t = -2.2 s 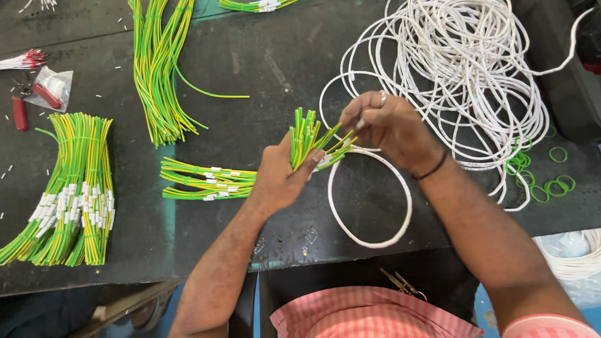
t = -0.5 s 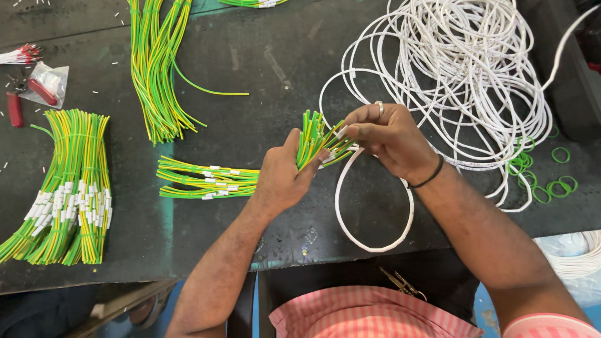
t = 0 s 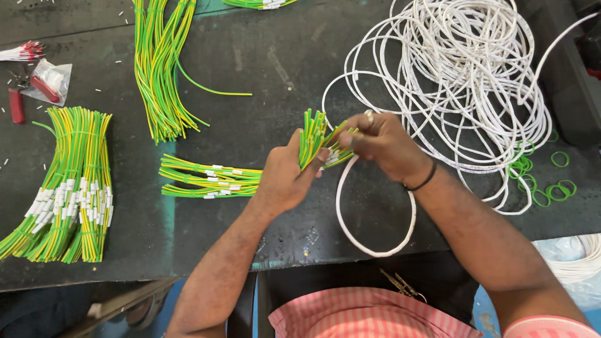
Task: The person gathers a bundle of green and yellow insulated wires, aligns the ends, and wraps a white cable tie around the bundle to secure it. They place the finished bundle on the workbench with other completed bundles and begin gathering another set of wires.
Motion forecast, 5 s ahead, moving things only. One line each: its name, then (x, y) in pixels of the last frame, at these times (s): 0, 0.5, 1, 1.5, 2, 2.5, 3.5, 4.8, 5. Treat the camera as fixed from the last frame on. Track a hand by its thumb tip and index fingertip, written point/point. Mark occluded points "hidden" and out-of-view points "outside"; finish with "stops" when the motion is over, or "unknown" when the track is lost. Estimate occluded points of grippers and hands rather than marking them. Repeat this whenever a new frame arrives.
bundle of green and yellow wires: (309, 150) (308, 151) (308, 151) (312, 152) (319, 154) (308, 151) (301, 150) (326, 163) (322, 158)
long white tubing: (355, 159) (364, 151) (364, 153) (365, 154) (374, 165) (362, 153) (363, 149) (381, 165) (374, 156)
left hand: (327, 150)/(318, 141) (328, 154)/(319, 148) (330, 154)/(322, 145) (332, 156)/(325, 143) (335, 161)/(329, 148) (326, 151)/(319, 148) (319, 150)/(315, 149) (340, 171)/(330, 155) (335, 165)/(322, 154)
right hand: (344, 139)/(339, 141) (363, 122)/(356, 116) (352, 137)/(353, 128) (358, 134)/(356, 128) (352, 154)/(345, 151) (376, 122)/(362, 108) (356, 127)/(355, 121) (350, 152)/(345, 147) (359, 138)/(354, 136)

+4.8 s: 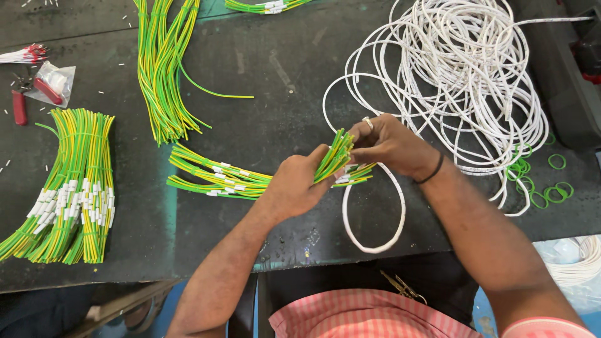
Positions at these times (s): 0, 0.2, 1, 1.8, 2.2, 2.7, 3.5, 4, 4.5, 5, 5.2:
bundle of green and yellow wires: (328, 164) (324, 159) (308, 152) (316, 150) (296, 146) (303, 148) (309, 151) (310, 151) (311, 152) stops
long white tubing: (381, 166) (375, 157) (335, 174) (338, 159) (357, 149) (353, 154) (339, 172) (366, 150) (362, 149) (364, 157) (369, 157)
left hand: (341, 172)/(331, 157) (337, 167)/(324, 155) (324, 152)/(319, 139) (331, 165)/(334, 150) (314, 151)/(317, 139) (323, 157)/(323, 139) (326, 160)/(329, 140) (330, 160)/(330, 142) (330, 162)/(330, 143) (333, 165)/(333, 148) (332, 166)/(333, 149)
right hand: (351, 153)/(346, 149) (360, 140)/(355, 138) (333, 151)/(323, 138) (354, 121)/(338, 116) (360, 132)/(355, 126) (350, 139)/(350, 132) (340, 157)/(337, 150) (359, 132)/(358, 128) (348, 139)/(350, 127) (356, 143)/(352, 135) (354, 146)/(346, 143)

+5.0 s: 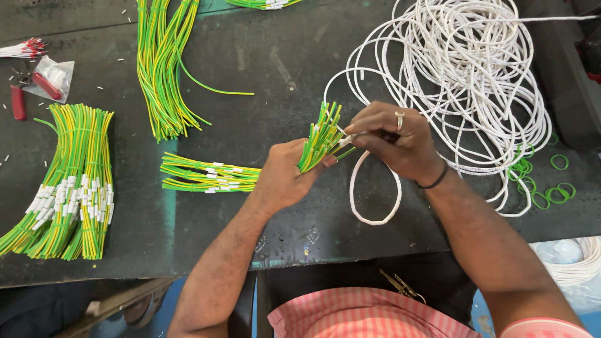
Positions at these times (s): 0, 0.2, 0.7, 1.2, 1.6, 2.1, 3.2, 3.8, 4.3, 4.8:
bundle of green and yellow wires: (315, 150) (314, 152) (317, 153) (317, 152) (322, 155) (312, 149) (317, 146) (313, 146) (310, 143) (303, 141)
long white tubing: (364, 155) (370, 155) (362, 155) (370, 151) (353, 176) (345, 169) (346, 170) (346, 169) (345, 168) (352, 155)
left hand: (333, 162)/(333, 145) (332, 164)/(333, 146) (332, 164)/(334, 149) (333, 163)/(335, 149) (333, 170)/(336, 155) (327, 158)/(330, 138) (329, 159)/(332, 136) (327, 156)/(333, 138) (326, 156)/(328, 137) (321, 152)/(323, 135)
right hand: (357, 140)/(353, 133) (354, 143)/(347, 140) (351, 136)/(349, 133) (357, 138)/(356, 131) (341, 160)/(337, 151) (333, 147)/(327, 145) (328, 152)/(326, 145) (333, 149)/(327, 147) (333, 143)/(329, 148) (345, 135)/(339, 134)

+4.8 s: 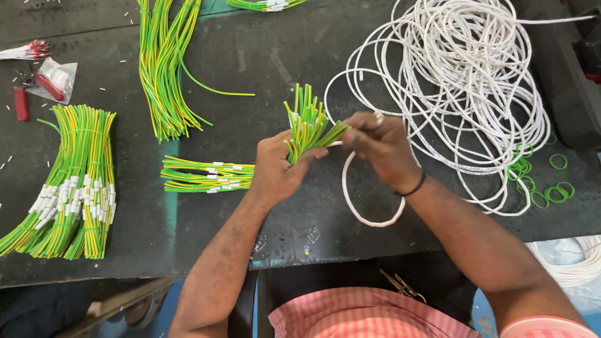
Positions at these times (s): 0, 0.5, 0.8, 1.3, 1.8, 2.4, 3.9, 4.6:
long white tubing: (352, 155) (339, 150) (351, 139) (348, 137) (387, 189) (353, 146) (371, 121) (360, 140)
right hand: (345, 135)/(339, 134) (347, 140)/(331, 129) (349, 131)/(335, 123) (360, 125)/(356, 120) (410, 165)/(401, 155) (356, 139)/(350, 131) (377, 122)/(366, 109) (358, 132)/(358, 120)

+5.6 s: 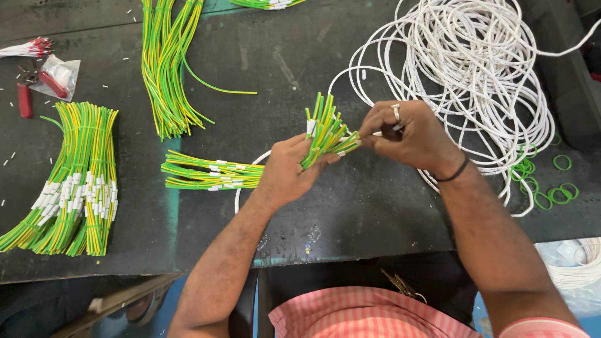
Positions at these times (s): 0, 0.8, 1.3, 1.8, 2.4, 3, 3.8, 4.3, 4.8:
bundle of green and yellow wires: (319, 145) (317, 142) (314, 142) (315, 142) (318, 144) (317, 142) (315, 142) (316, 140) (334, 132)
long white tubing: (368, 137) (369, 141) (365, 140) (361, 137) (362, 139) (375, 116) (362, 136) (359, 133) (362, 107)
right hand: (368, 144)/(363, 140) (368, 128)/(361, 117) (365, 128)/(365, 123) (363, 133)/(360, 124) (348, 147)/(348, 144) (385, 119)/(374, 103) (360, 130)/(359, 119) (356, 129)/(352, 121) (371, 132)/(363, 126)

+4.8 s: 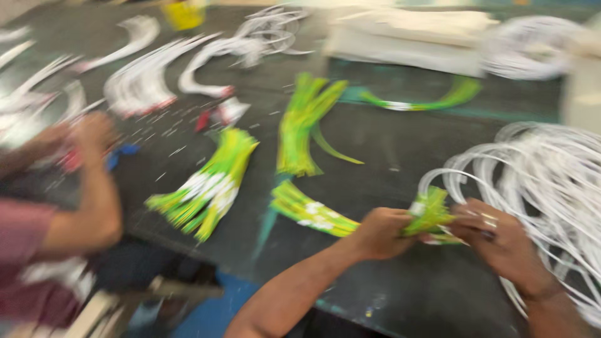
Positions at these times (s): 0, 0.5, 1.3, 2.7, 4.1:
bundle of green and yellow wires: (425, 219) (428, 217) (410, 218) (414, 222) (415, 224)
long white tubing: (457, 207) (469, 238) (454, 251) (455, 232) (450, 233)
right hand: (461, 232)/(454, 223) (462, 232)/(460, 224) (454, 225)/(441, 221) (453, 222)/(451, 218) (440, 239)/(433, 229)

